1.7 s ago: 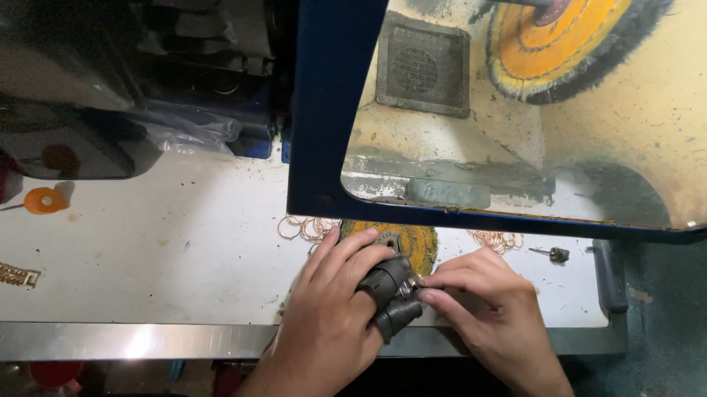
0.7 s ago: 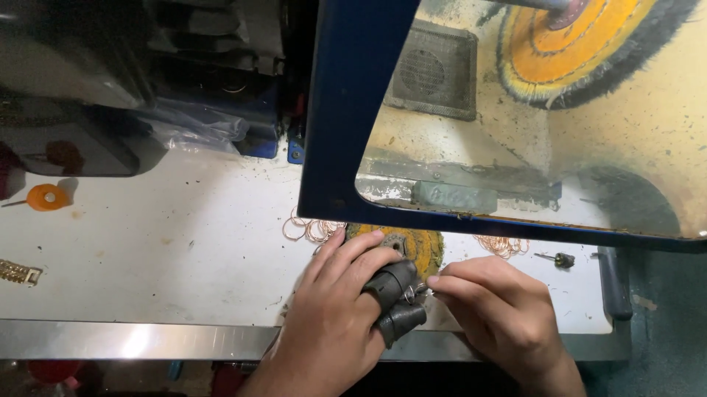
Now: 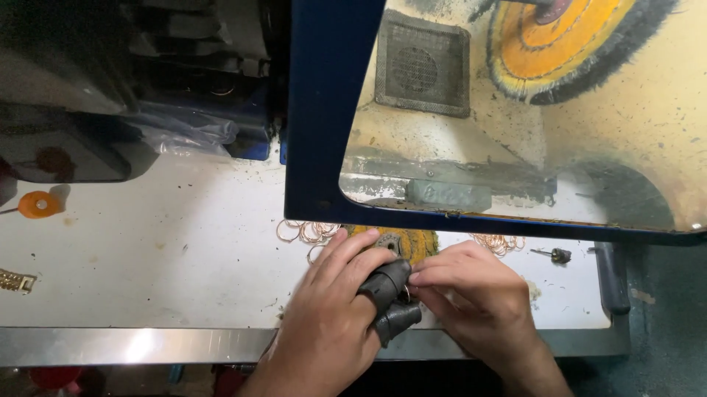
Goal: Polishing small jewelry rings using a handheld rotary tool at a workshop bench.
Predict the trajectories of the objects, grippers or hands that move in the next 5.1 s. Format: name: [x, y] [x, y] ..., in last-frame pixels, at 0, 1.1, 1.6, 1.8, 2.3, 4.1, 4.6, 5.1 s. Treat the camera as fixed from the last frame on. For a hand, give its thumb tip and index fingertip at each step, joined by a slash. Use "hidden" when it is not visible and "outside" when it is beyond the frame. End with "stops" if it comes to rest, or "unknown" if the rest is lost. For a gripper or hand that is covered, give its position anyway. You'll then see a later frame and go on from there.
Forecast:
small bunch of copper rings: [408, 290] [410, 290] [410, 291] [408, 295] [407, 297] [411, 294] [437, 293] [439, 276]
left hand: [384, 306]/[395, 285] [380, 310]/[392, 291] [378, 311]/[393, 291] [376, 312]/[387, 301] [382, 306]/[396, 285] [414, 307]/[413, 274] [407, 307]/[432, 274] [413, 293]/[435, 262]
right hand: [412, 285]/[415, 281] [418, 305]/[413, 289] [415, 297]/[413, 303] [416, 303]/[413, 298] [413, 304]/[410, 299] unknown

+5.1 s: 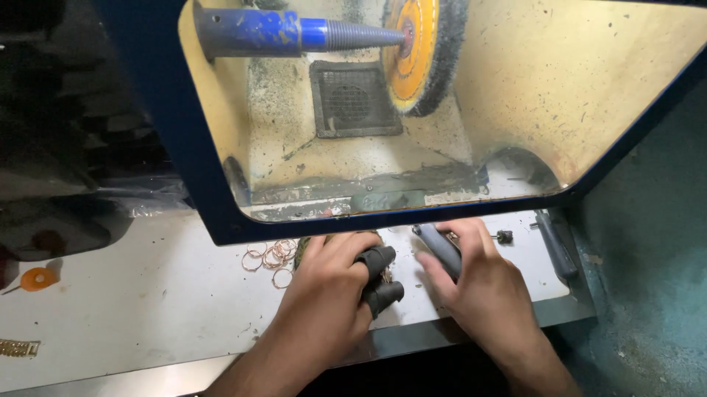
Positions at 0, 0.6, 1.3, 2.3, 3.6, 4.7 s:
grey handheld rotary tool: [442, 249] [418, 292] stops
small bunch of copper rings: [387, 277] [370, 294] stops
left hand: [366, 297]/[381, 265] [351, 305]/[371, 281] [343, 315]/[362, 298] [356, 306]/[366, 289] [357, 306]/[363, 290] [359, 303]/[364, 283]
right hand: [421, 260]/[441, 231] [401, 306]/[410, 275] [396, 306]/[402, 274] stops

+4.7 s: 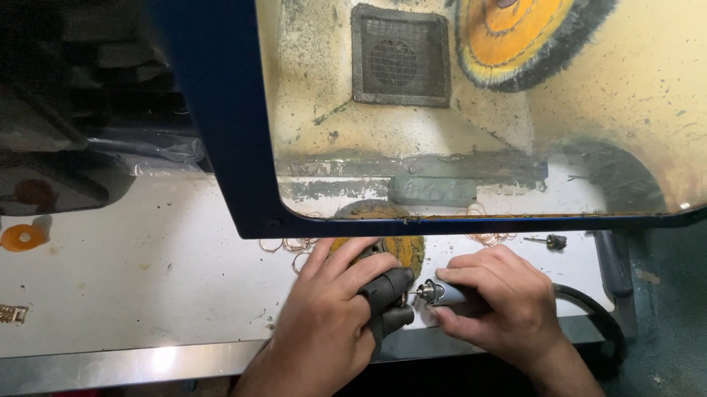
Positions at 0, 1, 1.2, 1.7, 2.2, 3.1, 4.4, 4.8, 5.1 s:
grey handheld rotary tool: [454, 294] [455, 299] [452, 295] [452, 298] [454, 294] [455, 298] [528, 292] [516, 292] [435, 369]
left hand: [392, 307]/[401, 285] [386, 307]/[403, 286] [385, 307]/[397, 288] [388, 305]/[400, 286] [396, 306]/[402, 283] [382, 306]/[401, 286] [387, 316]/[391, 303] [272, 278]/[277, 264] [283, 290]/[245, 238]
right hand: [429, 307]/[440, 274] [435, 312]/[444, 280] [431, 311]/[441, 275] [432, 311]/[442, 280] [434, 309]/[443, 275] [434, 313]/[443, 278] [496, 296]/[531, 270] [493, 298]/[519, 269] [440, 385]/[428, 348]

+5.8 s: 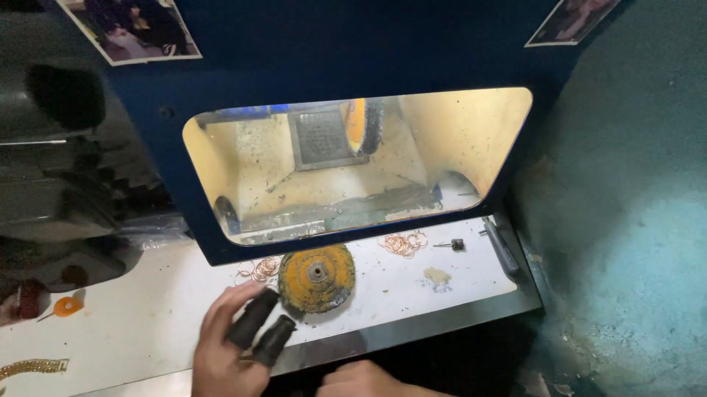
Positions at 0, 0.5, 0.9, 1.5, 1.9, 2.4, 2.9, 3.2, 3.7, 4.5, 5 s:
thin copper rings: hidden hidden [416, 248] [318, 279] [315, 280] [318, 298] [330, 300] stops
thin copper ring: hidden hidden hidden hidden [335, 262] [335, 262] [335, 262] [335, 262] [331, 263] [349, 289] [341, 294]
left hand: [285, 331]/[260, 290] [315, 318]/[305, 286] [316, 316]/[302, 281] [308, 311]/[291, 276] [307, 313]/[285, 272] [317, 322]/[296, 277] [331, 311]/[327, 285] [333, 310]/[327, 292] [336, 315]/[324, 295] [332, 315]/[321, 299] [331, 319]/[322, 306]
right hand: outside [417, 251]/[413, 246] [426, 257]/[427, 251] [347, 282]/[346, 272] [346, 272]/[338, 260] [330, 303]/[328, 294] [341, 296]/[356, 286] [344, 297]/[352, 280] [335, 259]/[333, 254] [348, 300]/[347, 292] [342, 300]/[340, 298]

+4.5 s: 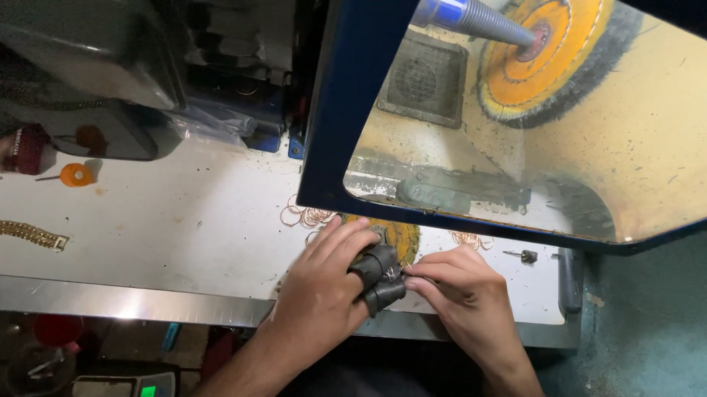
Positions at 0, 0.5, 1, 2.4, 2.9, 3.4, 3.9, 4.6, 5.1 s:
grey handheld rotary tool: hidden hidden hidden hidden [319, 355] [476, 285] [455, 256] [457, 295] [444, 286]
thin copper rings: [392, 273] [391, 276] [390, 274] [399, 278] [402, 295] [424, 292] [428, 268] [401, 281] [407, 279]
thin copper ring: [407, 269] [397, 272] [392, 274] [395, 277] [392, 289] [410, 285] [418, 264] [397, 278] [402, 279]
left hand: [381, 292]/[373, 269] [377, 294]/[372, 277] [374, 291]/[367, 286] [383, 287]/[385, 277] [398, 303]/[389, 260] [415, 304]/[414, 270] [405, 272]/[416, 255] [396, 295]/[403, 268] [391, 287]/[403, 265]

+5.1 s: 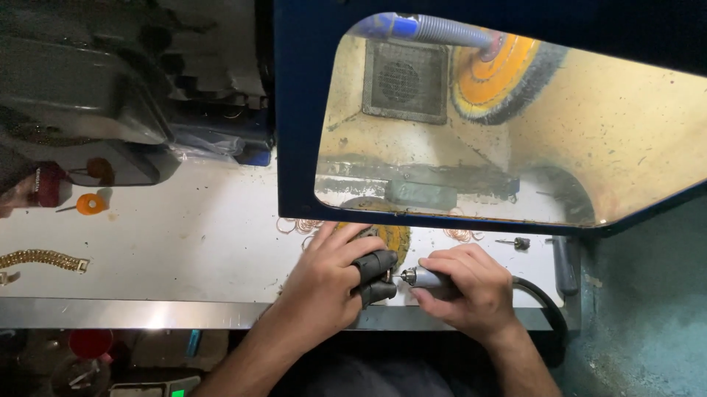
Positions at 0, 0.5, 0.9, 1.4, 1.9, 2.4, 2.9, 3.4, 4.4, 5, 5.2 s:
grey handheld rotary tool: [431, 279] [432, 275] [430, 274] [431, 275] [430, 278] [430, 278] [447, 258] [453, 257] [426, 241] [433, 242] [439, 244]
left hand: [379, 283]/[388, 263] [378, 283]/[386, 267] [374, 281]/[388, 261] [372, 284]/[384, 266] [368, 281]/[384, 268] [367, 281]/[383, 268] [365, 281]/[376, 273] [375, 276]/[379, 257] [387, 275]/[378, 247] [386, 276]/[372, 255] [366, 276]/[372, 259]
right hand: [412, 285]/[424, 262] [414, 283]/[425, 260] [411, 282]/[423, 260] [412, 283]/[422, 261] [413, 286]/[423, 262] [414, 285]/[423, 263] [431, 265]/[445, 246] [424, 262]/[449, 237] [390, 269]/[432, 245] [394, 269]/[438, 247] [400, 266]/[439, 247]

